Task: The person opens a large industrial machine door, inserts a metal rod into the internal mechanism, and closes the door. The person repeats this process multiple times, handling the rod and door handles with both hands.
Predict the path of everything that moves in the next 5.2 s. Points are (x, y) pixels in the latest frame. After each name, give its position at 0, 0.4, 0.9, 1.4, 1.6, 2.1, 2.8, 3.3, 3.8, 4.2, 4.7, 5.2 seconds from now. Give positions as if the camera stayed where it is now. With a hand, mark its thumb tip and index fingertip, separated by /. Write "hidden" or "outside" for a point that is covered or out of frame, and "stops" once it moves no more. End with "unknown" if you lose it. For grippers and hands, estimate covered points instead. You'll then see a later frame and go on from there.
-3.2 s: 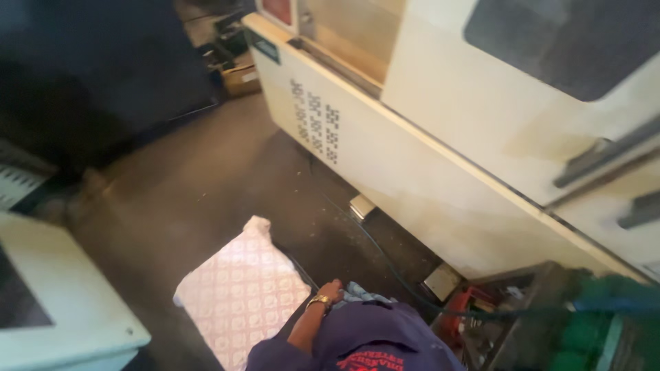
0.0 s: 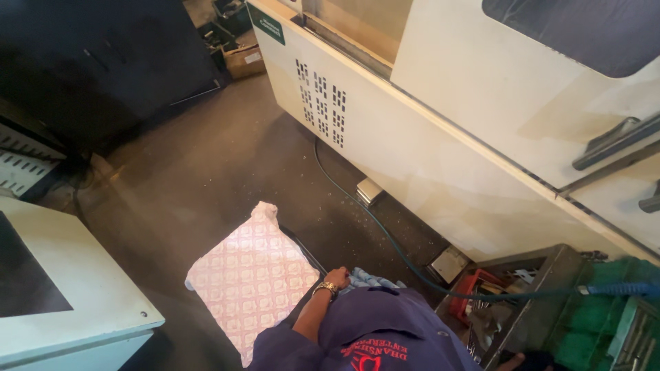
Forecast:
left hand: (353, 279)/(351, 270) (352, 278)/(349, 271) (351, 276)/(348, 270) (351, 277)/(348, 270) (353, 277)/(350, 271) (358, 281)/(352, 274) (356, 284)/(353, 276) (358, 285)/(355, 277) (364, 292)/(361, 282) (369, 298)/(363, 283) stops

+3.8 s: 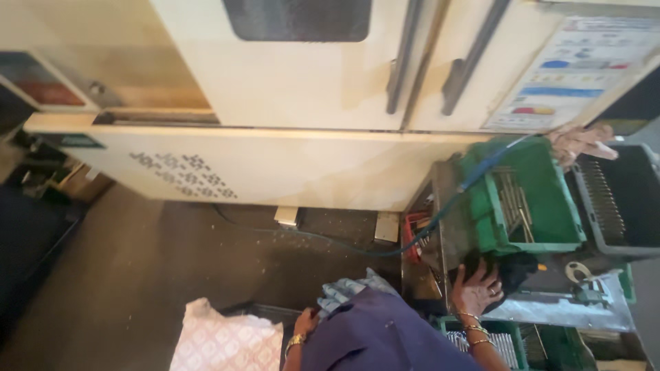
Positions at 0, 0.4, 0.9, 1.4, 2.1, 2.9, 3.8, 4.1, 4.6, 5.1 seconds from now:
cream sliding machine door with window: (299, 57) (299, 57) (299, 57) (299, 57) (299, 57) (327, 23) (313, 11) (315, 3) (323, 17) outside
metal rod: hidden hidden hidden hidden hidden hidden (506, 196) (512, 198) (555, 121) (520, 103)
left hand: (325, 307)/(318, 301) (333, 310)/(321, 300) (334, 308)/(328, 302) (332, 309)/(325, 302) (321, 175)/(324, 167) outside/(416, 1) outside/(417, 14) outside/(415, 9) (423, 3)/(421, 13) outside/(417, 8)
right hand: (460, 263)/(486, 253) (465, 268)/(491, 258) (469, 270)/(494, 260) (477, 269)/(499, 259) (463, 276)/(489, 259) (493, 207)/(497, 206) (490, 205)/(495, 205) (489, 201)/(502, 204) (551, 137)/(552, 127) (513, 128)/(511, 111)

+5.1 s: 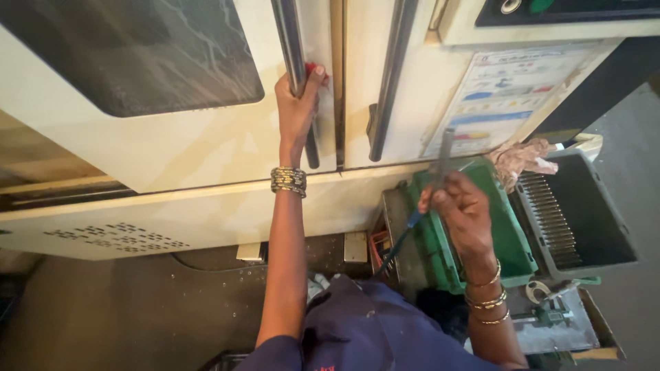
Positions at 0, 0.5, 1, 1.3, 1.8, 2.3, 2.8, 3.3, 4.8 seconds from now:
cream sliding machine door with window: (180, 93) (192, 103) (209, 89) (208, 70) (199, 69) (194, 71) (193, 72) (186, 89) (181, 85)
metal rod: (442, 165) (437, 174) (479, 204) (485, 221) (466, 224) stops
left hand: (319, 67)/(322, 74) (322, 77)/(326, 83) (328, 78)/(329, 83) (327, 78)/(327, 83) (324, 81)/(327, 87) (324, 80)/(327, 91) stops
right hand: (439, 192)/(434, 174) (445, 184)/(428, 172) (465, 206)/(467, 201) (477, 214)/(472, 220) (455, 218)/(453, 221) stops

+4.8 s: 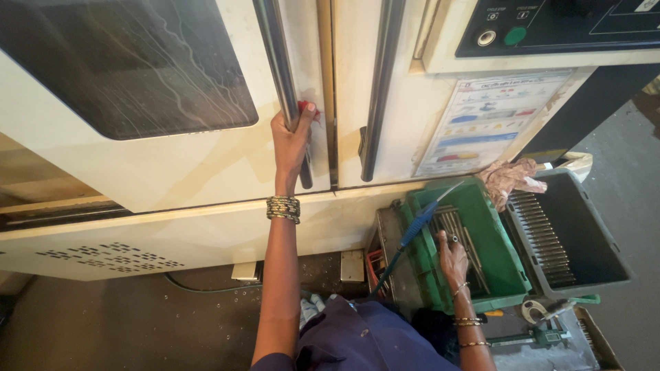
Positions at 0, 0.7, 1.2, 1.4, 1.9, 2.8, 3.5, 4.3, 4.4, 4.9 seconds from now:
cream sliding machine door with window: (175, 103) (177, 98) (178, 83) (182, 70) (174, 70) (118, 108) (34, 138) outside outside outside
metal rod: hidden hidden hidden hidden hidden hidden hidden (236, 33) (238, 33) (251, 30)
left hand: (312, 105)/(315, 116) (313, 105)/(316, 117) (310, 103)/(309, 112) (301, 101)/(297, 112) (262, 98)/(260, 112) (154, 109)/(160, 121) (126, 121)/(135, 130) (140, 133)/(144, 138) (136, 132)/(138, 135) (133, 133)/(132, 139)
right hand: (443, 232)/(440, 238) (442, 232)/(441, 239) (443, 236)/(441, 240) (445, 237)/(443, 241) (449, 239)/(447, 240) (444, 240)/(443, 243) (455, 241)/(462, 232) (251, 37)/(251, 41) (250, 26)/(249, 28) (260, 28)/(264, 35)

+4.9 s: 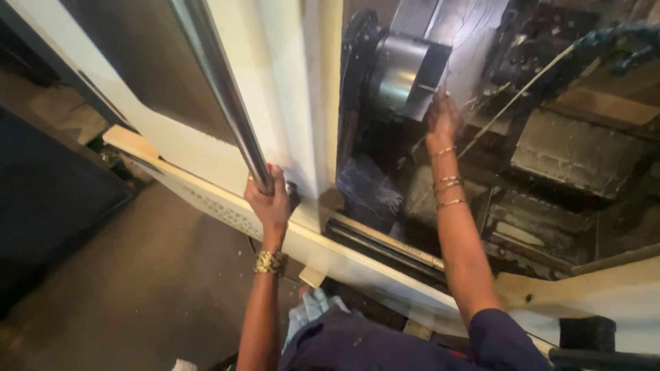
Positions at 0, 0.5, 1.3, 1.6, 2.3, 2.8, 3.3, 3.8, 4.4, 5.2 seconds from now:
cream sliding machine door with window: (196, 103) (204, 122) (178, 67) (188, 80) (199, 107) (196, 104) (185, 79) (234, 119) (239, 131) (329, 140)
metal rod: (431, 90) (435, 92) (448, 88) (455, 87) (450, 96) (445, 96) (431, 105) (431, 105) (431, 105) hidden
left hand: (277, 165)/(273, 167) (269, 166)/(268, 170) (280, 165)/(275, 167) (278, 168)/(272, 171) (271, 167)/(267, 171) (272, 169)/(268, 172) (277, 167)/(274, 167) (278, 152)/(279, 162) (278, 152)/(280, 162) (385, 201)/(379, 202)
right hand: (441, 91)/(440, 98) (444, 88)/(442, 89) (453, 89)/(454, 89) (462, 90)/(462, 91) (457, 100)/(459, 98) (456, 97)/(456, 97) (443, 114)/(448, 112) outside outside (423, 363)/outside

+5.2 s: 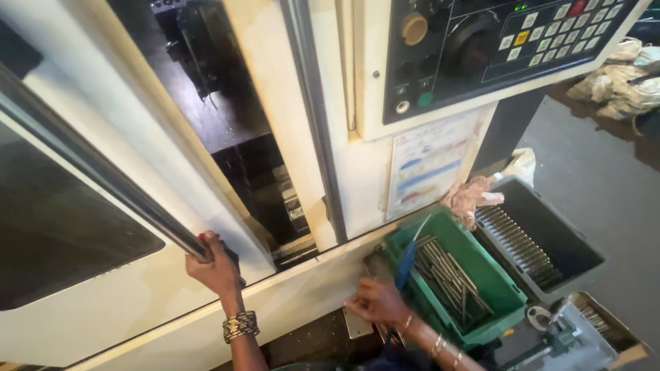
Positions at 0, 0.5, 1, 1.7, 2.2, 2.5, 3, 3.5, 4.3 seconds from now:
cream sliding machine door with window: (93, 222) (152, 188) (154, 196) (144, 333) stops
black cloth: (480, 366) (480, 366) (480, 366) (475, 365) outside outside outside outside (546, 370)
left hand: (209, 230)/(209, 235) (276, 214)/(276, 218) (285, 219)/(271, 214) (306, 259)/(259, 256) outside/(344, 359) outside outside outside outside
right hand: (347, 303)/(366, 304) (366, 323)/(380, 325) (353, 336)/(364, 330) outside/(448, 357) (420, 358)/(426, 359) outside outside outside (580, 346)/(598, 332)

